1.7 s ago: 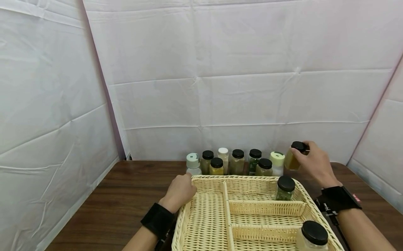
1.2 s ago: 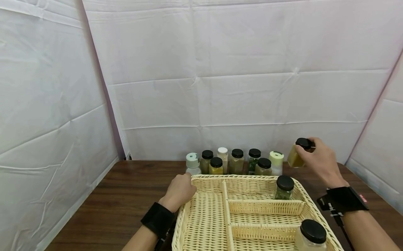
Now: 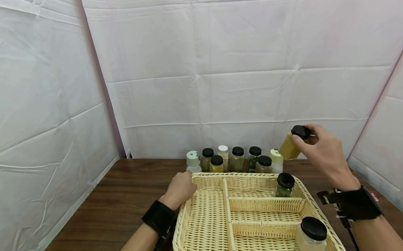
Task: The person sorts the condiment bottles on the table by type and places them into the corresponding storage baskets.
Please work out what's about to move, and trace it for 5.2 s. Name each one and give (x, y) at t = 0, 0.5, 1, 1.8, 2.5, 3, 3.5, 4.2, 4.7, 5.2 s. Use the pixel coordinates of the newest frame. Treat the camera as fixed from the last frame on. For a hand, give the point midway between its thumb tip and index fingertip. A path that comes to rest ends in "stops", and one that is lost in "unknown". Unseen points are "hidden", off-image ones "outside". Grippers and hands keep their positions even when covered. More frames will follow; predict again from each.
black-lidded jar of yellow powder: (293, 144) (287, 145) (283, 152) (278, 168) (276, 187) (279, 205) (281, 217) (283, 230) (284, 233) (284, 235)
right hand: (295, 132) (289, 134) (284, 140) (276, 157) (273, 174) (274, 190) (276, 203) (279, 217) (280, 220) (281, 223)

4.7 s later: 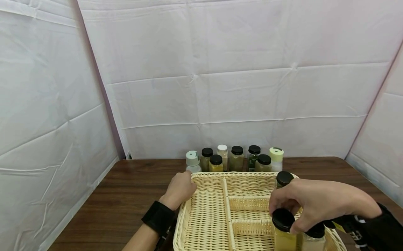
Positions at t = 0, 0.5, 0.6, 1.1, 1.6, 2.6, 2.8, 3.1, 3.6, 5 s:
right hand: (281, 219) (282, 221) (282, 221) (283, 219) (286, 219) (282, 213) (279, 208) (275, 197) (273, 166) (285, 136)

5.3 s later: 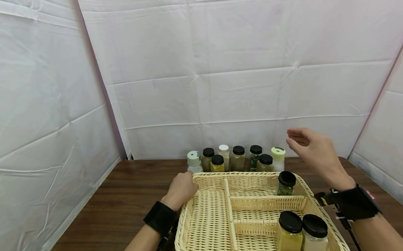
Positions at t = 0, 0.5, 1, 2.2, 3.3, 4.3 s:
right hand: (286, 135) (285, 136) (287, 136) (288, 136) (284, 145) (280, 150)

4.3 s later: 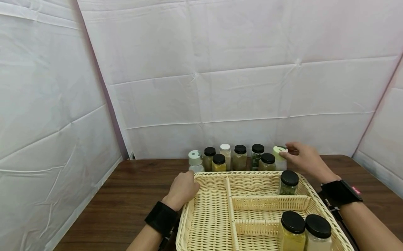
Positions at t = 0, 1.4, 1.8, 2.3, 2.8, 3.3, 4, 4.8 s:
frosted bottle with yellow-green cap: (280, 158) (280, 159) (281, 158) (281, 158) (285, 156) (288, 151) (288, 146) (282, 145)
right hand: (282, 149) (278, 152) (279, 153) (280, 152) (285, 147) (288, 142) (290, 137) (283, 135)

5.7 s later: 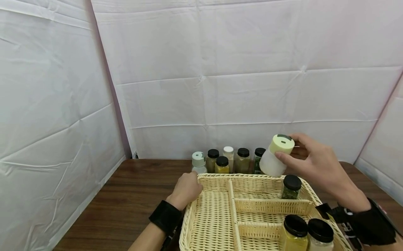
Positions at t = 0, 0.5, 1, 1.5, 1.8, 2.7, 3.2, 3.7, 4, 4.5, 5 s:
frosted bottle with yellow-green cap: (276, 155) (274, 158) (272, 162) (261, 172) (252, 182) (228, 210) (223, 222) (221, 229) (222, 233) (223, 237) (224, 236)
right hand: (277, 147) (275, 148) (275, 153) (265, 162) (255, 169) (227, 195) (221, 209) (219, 219) (221, 224) (223, 229) (224, 226)

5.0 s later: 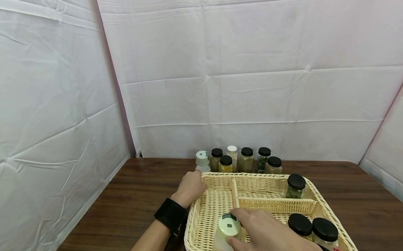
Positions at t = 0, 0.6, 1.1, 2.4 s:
right hand: (228, 225) (227, 220) (227, 213) unknown

